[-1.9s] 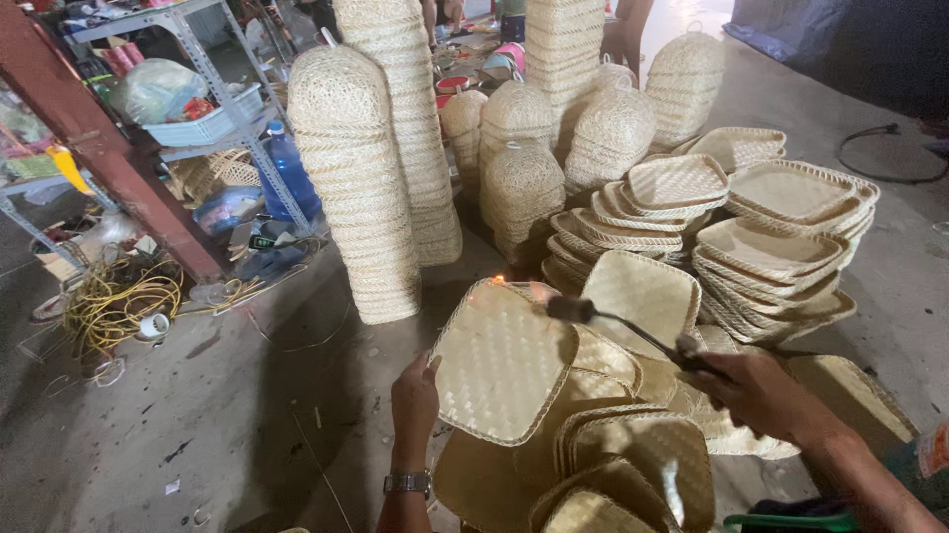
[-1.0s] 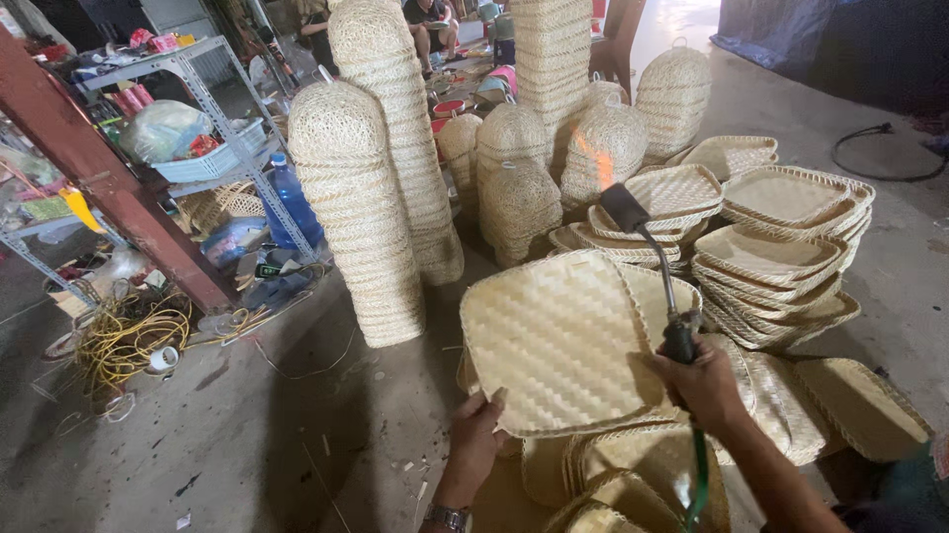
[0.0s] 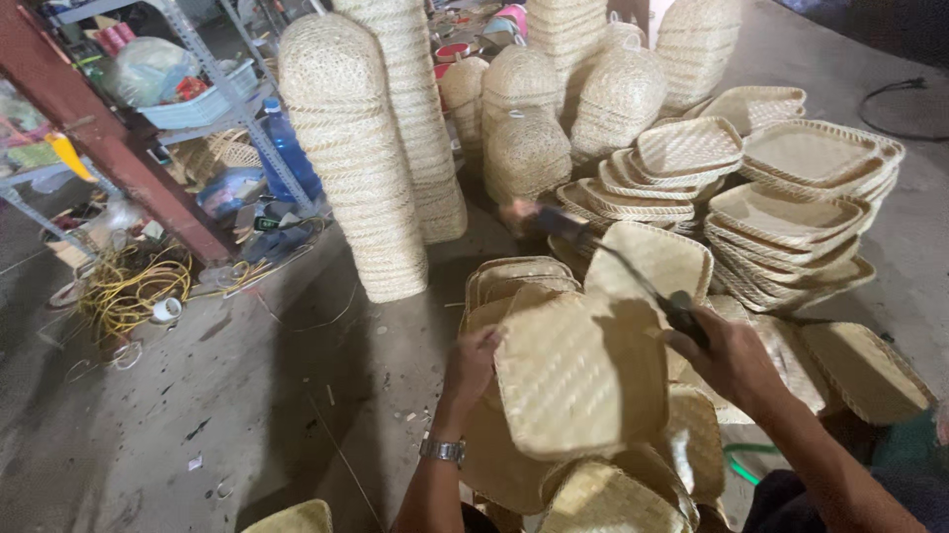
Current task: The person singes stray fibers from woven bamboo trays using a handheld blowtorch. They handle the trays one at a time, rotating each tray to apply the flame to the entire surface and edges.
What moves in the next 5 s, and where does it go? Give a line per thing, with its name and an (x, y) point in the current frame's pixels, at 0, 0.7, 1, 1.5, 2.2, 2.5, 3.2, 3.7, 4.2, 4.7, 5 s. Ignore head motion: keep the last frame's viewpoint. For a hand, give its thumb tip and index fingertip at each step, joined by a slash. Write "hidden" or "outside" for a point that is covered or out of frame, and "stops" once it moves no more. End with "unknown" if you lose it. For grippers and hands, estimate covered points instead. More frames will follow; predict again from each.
handheld gas blowtorch: (635, 275) (585, 357) (605, 363) (630, 293) (631, 338) (657, 307) (601, 286) (665, 245) (630, 248) (555, 302) (574, 328)
pale square woven bamboo tray: (581, 373) (475, 267) (453, 263) (472, 275) (481, 278) (486, 286) (516, 322) (534, 344) (566, 360) (514, 334) (458, 320)
left hand: (502, 328)/(505, 325) (418, 321)/(428, 320) (399, 331)/(402, 320) (404, 329)/(410, 322) (410, 327)/(420, 316) (412, 324)/(417, 315) (442, 325)/(444, 319) (457, 329)/(453, 321) (481, 319)/(464, 300) (516, 330)/(514, 327) (432, 333)/(442, 325)
right hand: (670, 340)/(683, 321) (641, 408)/(631, 395) (656, 408)/(650, 395) (670, 338)/(673, 334) (684, 383)/(681, 381) (698, 349)/(699, 355) (644, 324)/(636, 319) (674, 324)/(686, 329) (619, 326)/(638, 332) (578, 383)/(585, 363) (624, 373)/(614, 378)

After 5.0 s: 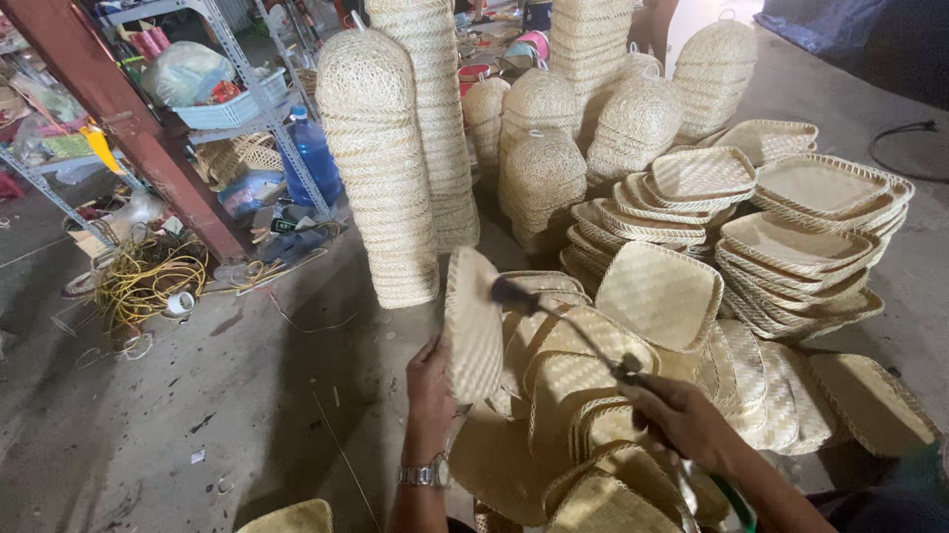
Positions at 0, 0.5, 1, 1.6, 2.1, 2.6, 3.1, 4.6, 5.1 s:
handheld gas blowtorch: (587, 341) (587, 330) (571, 340) (551, 376) (603, 360) (639, 353) (649, 328) (579, 329) (596, 305)
pale square woven bamboo tray: (473, 326) (482, 326) (495, 318) (438, 290) (415, 292) (446, 302) (461, 307) (345, 416) outside
left hand: (447, 336)/(457, 330) (420, 344)/(433, 334) (430, 340)/(438, 323) (390, 343)/(398, 323) (360, 349)/(368, 322) (372, 346)/(389, 320) (375, 346)/(392, 324) (361, 427)/(354, 427) outside/(316, 530)
right hand: (635, 388)/(624, 393) (636, 377)/(628, 398) (615, 394)/(603, 386) (612, 431)/(600, 416) (650, 411)/(642, 392) (694, 393)/(679, 386) (692, 372)/(668, 342) (635, 386)/(625, 364) unknown

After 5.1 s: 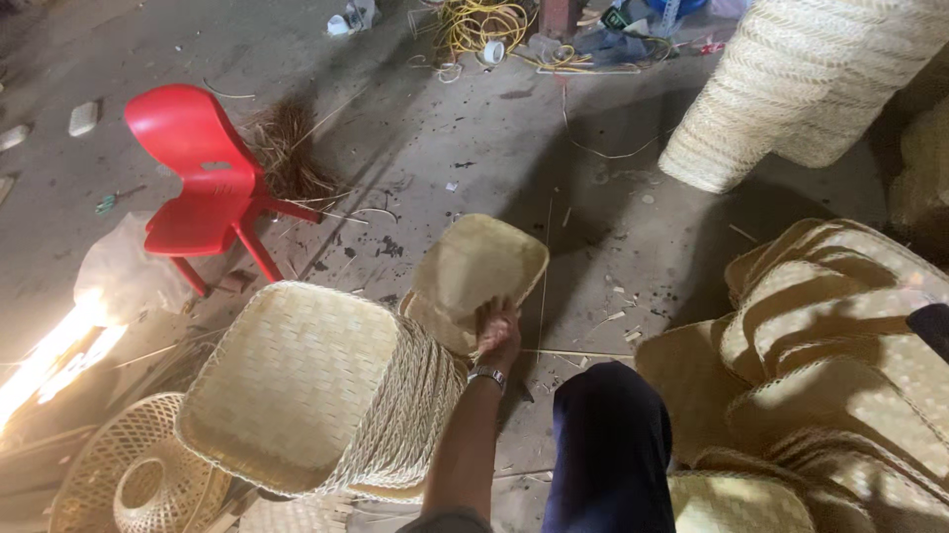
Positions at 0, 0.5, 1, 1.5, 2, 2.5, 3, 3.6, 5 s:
pale square woven bamboo tray: (479, 269) (555, 296) stops
golden square woven bamboo tray: (737, 506) (737, 506) (737, 506) outside outside (912, 287) (906, 319) (908, 315) (928, 278)
left hand: (521, 323)/(510, 301) (529, 349)/(515, 324) (783, 442)/(755, 430) (712, 482)/(720, 450) (791, 404)/(781, 393) (798, 283)/(788, 297) (816, 293)/(801, 302) (813, 291)/(810, 283) (792, 267)/(780, 285)

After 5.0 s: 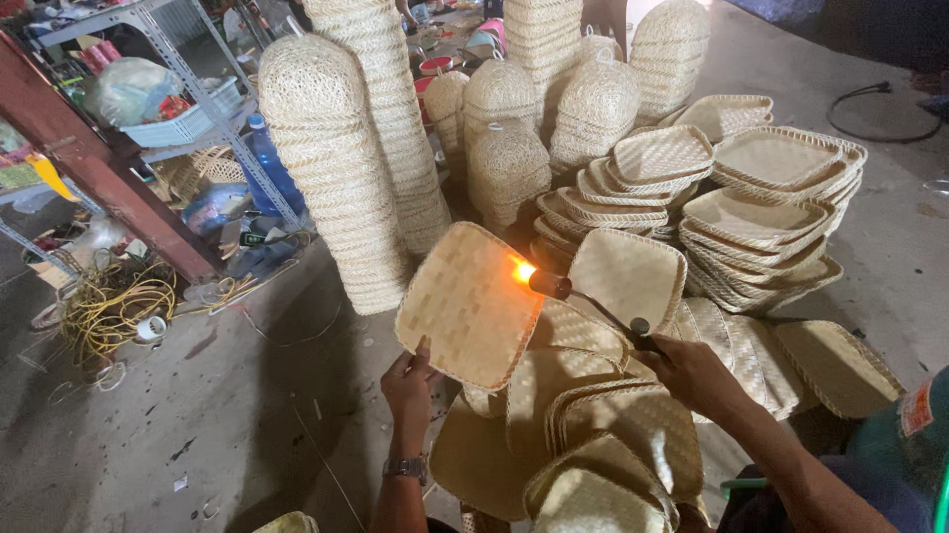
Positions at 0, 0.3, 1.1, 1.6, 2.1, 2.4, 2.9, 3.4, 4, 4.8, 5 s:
handheld gas blowtorch: (608, 314) (599, 362) (557, 300) (630, 255) (602, 263) (599, 268) (552, 365) (578, 367) (580, 354) (602, 311) (603, 300)
golden square woven bamboo tray: (470, 305) (456, 295) (471, 304) (501, 300) (559, 366) (547, 383) (459, 316) (407, 311) (406, 310) (429, 319) (441, 326)
left hand: (423, 348)/(430, 362) (415, 347)/(419, 367) (425, 345)/(428, 371) (452, 359)/(461, 354) (467, 346)/(438, 310) (469, 347)/(471, 345) (408, 345)/(408, 334) (362, 358)/(376, 358) (359, 360)/(370, 360) (371, 354)/(373, 350) (377, 351)/(379, 351)
right hand: (643, 356)/(638, 352) (643, 396)/(636, 383) (595, 350)/(587, 341) (599, 322)/(610, 325) (623, 343)/(637, 333) (631, 335)/(631, 320) (601, 399)/(592, 384) (627, 408)/(618, 391) (628, 395)/(621, 388) (647, 351)/(647, 352) (651, 340)/(651, 344)

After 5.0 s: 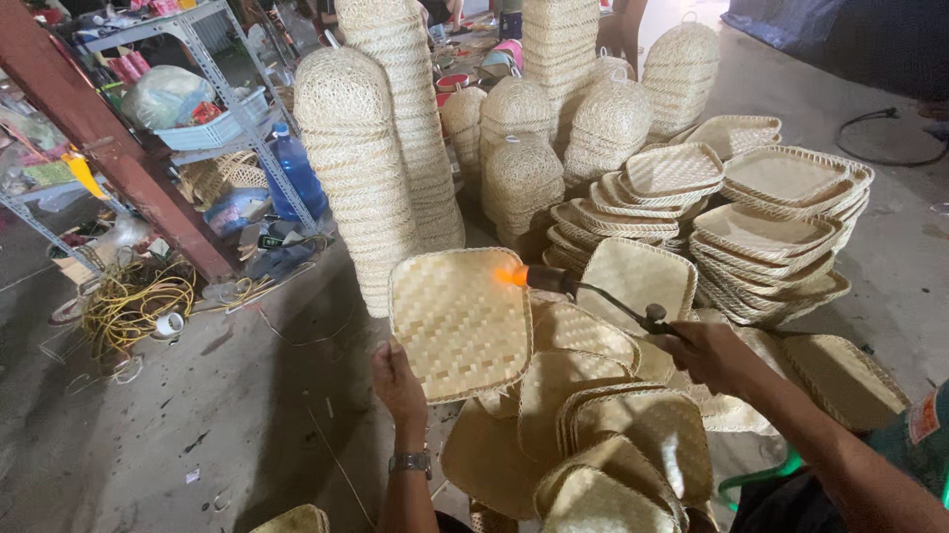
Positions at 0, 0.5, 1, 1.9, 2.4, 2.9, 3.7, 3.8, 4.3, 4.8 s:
handheld gas blowtorch: (617, 303) (598, 289) (587, 292) (595, 304) (566, 350) (577, 339) (606, 316) (607, 324) (622, 359) (569, 343)
golden square woven bamboo tray: (461, 323) (500, 352) (554, 402) (484, 353) (458, 362) (467, 355) (462, 342) (459, 343) (434, 323) (449, 330)
left hand: (397, 347)/(398, 348) (431, 346)/(433, 348) (491, 353)/(488, 343) (461, 345)/(465, 338) (426, 347)/(434, 335) (411, 342)/(424, 335) (380, 351)/(397, 353) (374, 351)/(390, 351) (352, 350)/(366, 328) (383, 360)/(381, 357)
right hand: (664, 343)/(663, 348) (627, 334)/(621, 325) (602, 361)/(611, 350) (615, 366)/(614, 361) (623, 384)/(612, 382) (628, 385)/(617, 379) (646, 371)/(636, 362) (651, 369)/(642, 361) (675, 404)/(664, 398) (607, 394)/(600, 383)

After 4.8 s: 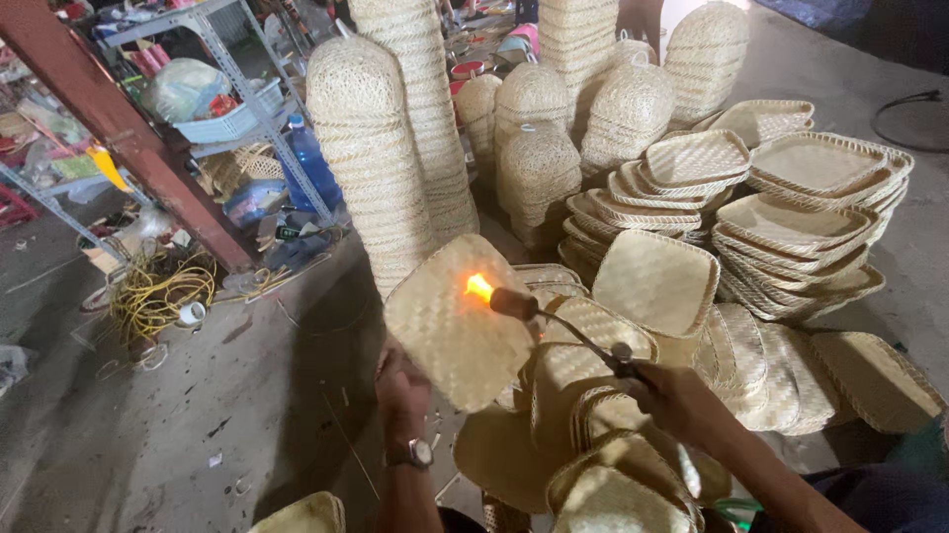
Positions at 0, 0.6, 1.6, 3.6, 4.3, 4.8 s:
handheld gas blowtorch: (584, 338) (576, 387) (635, 355) hidden hidden hidden
golden square woven bamboo tray: (461, 321) (422, 312) (438, 312) outside outside outside
left hand: (396, 351)/(394, 348) (367, 354)/(374, 337) (360, 347)/(369, 330) (372, 500)/(345, 486) outside outside
right hand: (624, 391)/(616, 378) (626, 421)/(616, 400) (695, 398)/(682, 393) unknown

